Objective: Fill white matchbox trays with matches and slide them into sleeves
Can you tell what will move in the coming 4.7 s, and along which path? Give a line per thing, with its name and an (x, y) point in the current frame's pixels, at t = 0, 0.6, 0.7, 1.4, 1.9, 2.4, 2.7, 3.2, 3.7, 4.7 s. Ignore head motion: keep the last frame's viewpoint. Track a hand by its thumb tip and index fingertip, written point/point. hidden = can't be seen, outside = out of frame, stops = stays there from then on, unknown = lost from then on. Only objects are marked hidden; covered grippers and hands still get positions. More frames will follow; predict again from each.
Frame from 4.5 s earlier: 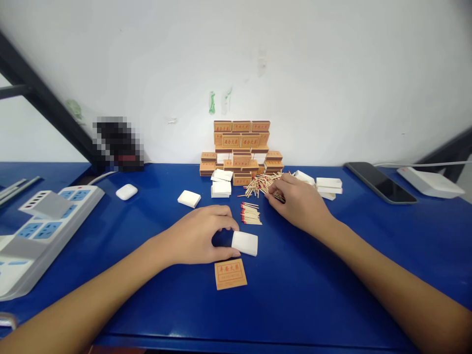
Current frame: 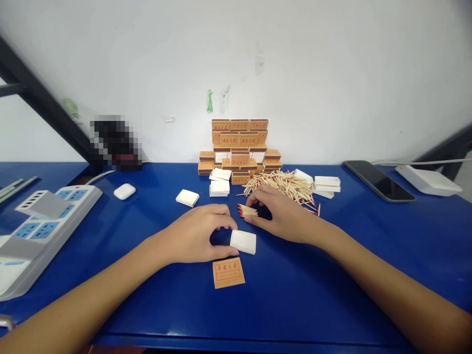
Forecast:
bunch of red-tipped matches: (249, 211) (248, 212) (249, 212) (251, 214) (252, 215) (252, 215) (252, 215) (251, 217) (250, 214) (242, 232)
left hand: (237, 253)/(237, 236) (237, 252)/(236, 236) (237, 252)/(236, 236) (238, 251)/(237, 236) (238, 251)/(237, 235) (238, 250)/(236, 235) (238, 251)/(237, 234) (238, 251)/(238, 235) (238, 250)/(238, 235) (240, 244)/(234, 229)
right hand: (247, 216)/(250, 212) (247, 213)/(255, 214) (247, 214)/(255, 214) (250, 218)/(258, 216) (250, 217)/(257, 216) (251, 218)/(259, 218) (251, 221)/(258, 214) (252, 218)/(258, 217) (255, 213)/(259, 218) (246, 230)/(247, 233)

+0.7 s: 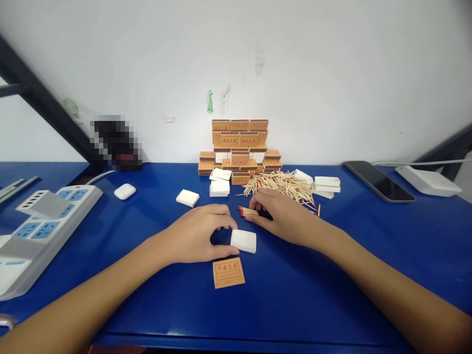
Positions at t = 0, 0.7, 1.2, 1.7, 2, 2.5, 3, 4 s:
bunch of red-tipped matches: (249, 212) (252, 214) (252, 215) (252, 215) (252, 215) (251, 217) (250, 214) (243, 232)
right hand: (247, 214)/(255, 214) (250, 218)/(258, 216) (250, 217)/(258, 216) (251, 218)/(259, 218) (251, 221)/(258, 214) (252, 218)/(258, 217) (255, 214)/(259, 218) (247, 230)/(248, 233)

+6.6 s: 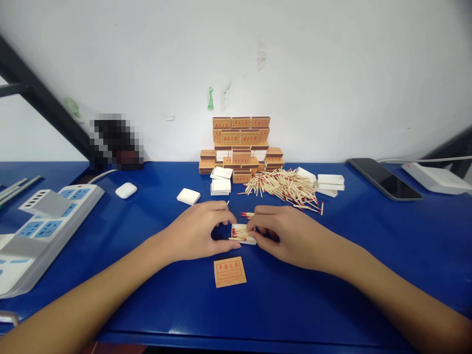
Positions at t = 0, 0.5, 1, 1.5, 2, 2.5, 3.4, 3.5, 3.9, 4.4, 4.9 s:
white matchbox tray: (243, 234) (240, 236) (238, 234) (244, 234) (242, 213) (242, 209) (243, 217) (243, 218) (243, 225) (249, 231) (248, 233)
bunch of red-tipped matches: (242, 233) (238, 236) (240, 235) (242, 233) (242, 213) (242, 209) (243, 221) (243, 222) (243, 229) (249, 236) (248, 237)
left hand: (240, 244)/(235, 229) (235, 243)/(223, 234) (240, 244)/(230, 235) (238, 246)/(231, 231) (237, 224)/(233, 208) (236, 219)/(235, 201) (241, 229)/(241, 210) (241, 229)/(241, 211) (242, 237)/(239, 219) (247, 243)/(241, 227) (246, 244)/(245, 229)
right hand: (259, 231)/(258, 241) (230, 245)/(226, 238) (237, 242)/(236, 247) (244, 226)/(245, 230) (254, 215)/(250, 218) (256, 212)/(245, 208) (252, 215)/(250, 218) (251, 217)/(249, 220) (247, 223)/(247, 225) (252, 229)/(256, 233) (252, 230)/(256, 235)

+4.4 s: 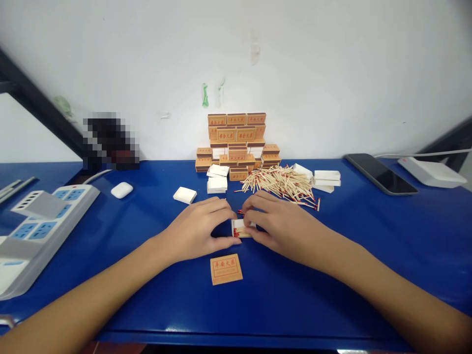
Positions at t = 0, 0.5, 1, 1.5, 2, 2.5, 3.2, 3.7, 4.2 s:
white matchbox tray: (243, 228) (242, 230) (242, 230) (242, 229) (243, 230) (241, 236) (235, 237) (234, 228) (237, 228)
bunch of red-tipped matches: (243, 233) (242, 234) (242, 233) (242, 231) (243, 233) (241, 239) (235, 240) (234, 232) (237, 232)
single wooden match: (222, 200) (222, 200) (222, 200) (222, 200) (222, 200) (222, 200) (219, 204) (232, 228) hidden
left hand: (240, 240)/(235, 225) (240, 242)/(239, 226) (240, 240)/(235, 226) (240, 240)/(234, 226) (239, 239)/(235, 226) (235, 248)/(231, 232) (229, 252)/(220, 233) (232, 240)/(223, 225) (232, 240)/(224, 224)
right hand: (246, 226)/(250, 230) (246, 227)/(251, 233) (244, 228)/(251, 232) (246, 226)/(247, 234) (246, 225)/(247, 235) (249, 212)/(244, 218) (232, 204)/(235, 207) (241, 226)/(248, 232) (245, 212)/(255, 214)

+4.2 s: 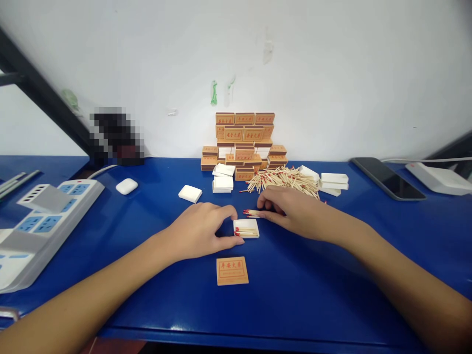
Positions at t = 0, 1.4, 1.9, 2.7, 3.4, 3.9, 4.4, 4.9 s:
few red-tipped matches: (252, 213) (255, 216) (256, 209) (247, 228) (247, 226) (246, 226) (246, 226) hidden
right hand: (255, 212)/(265, 214) (256, 215)/(265, 219) (260, 208)/(266, 214) (252, 227)/(258, 231) (258, 223)/(260, 230) (257, 222)/(259, 227) (258, 223)/(262, 232) (246, 229)/(250, 237)

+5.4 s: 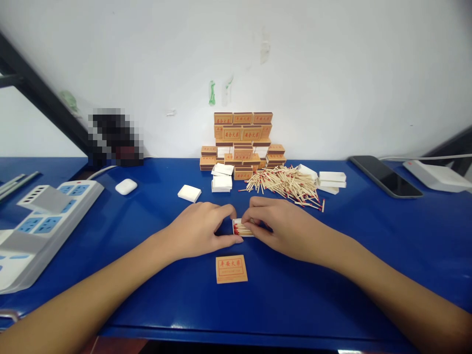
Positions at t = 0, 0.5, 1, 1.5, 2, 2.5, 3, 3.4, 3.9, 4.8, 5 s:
single red-tipped match: hidden hidden (254, 214) (253, 213) (252, 211) (244, 224) (243, 226) hidden hidden hidden hidden
right hand: (249, 223)/(251, 233) (256, 222)/(263, 236) (268, 209)/(265, 213) (264, 210)/(266, 216) (257, 209)/(262, 214) (254, 220)/(260, 227) (252, 226)/(257, 233) (265, 214)/(269, 215) (268, 212)/(271, 218) (272, 207)/(274, 214) (272, 209)/(277, 217)

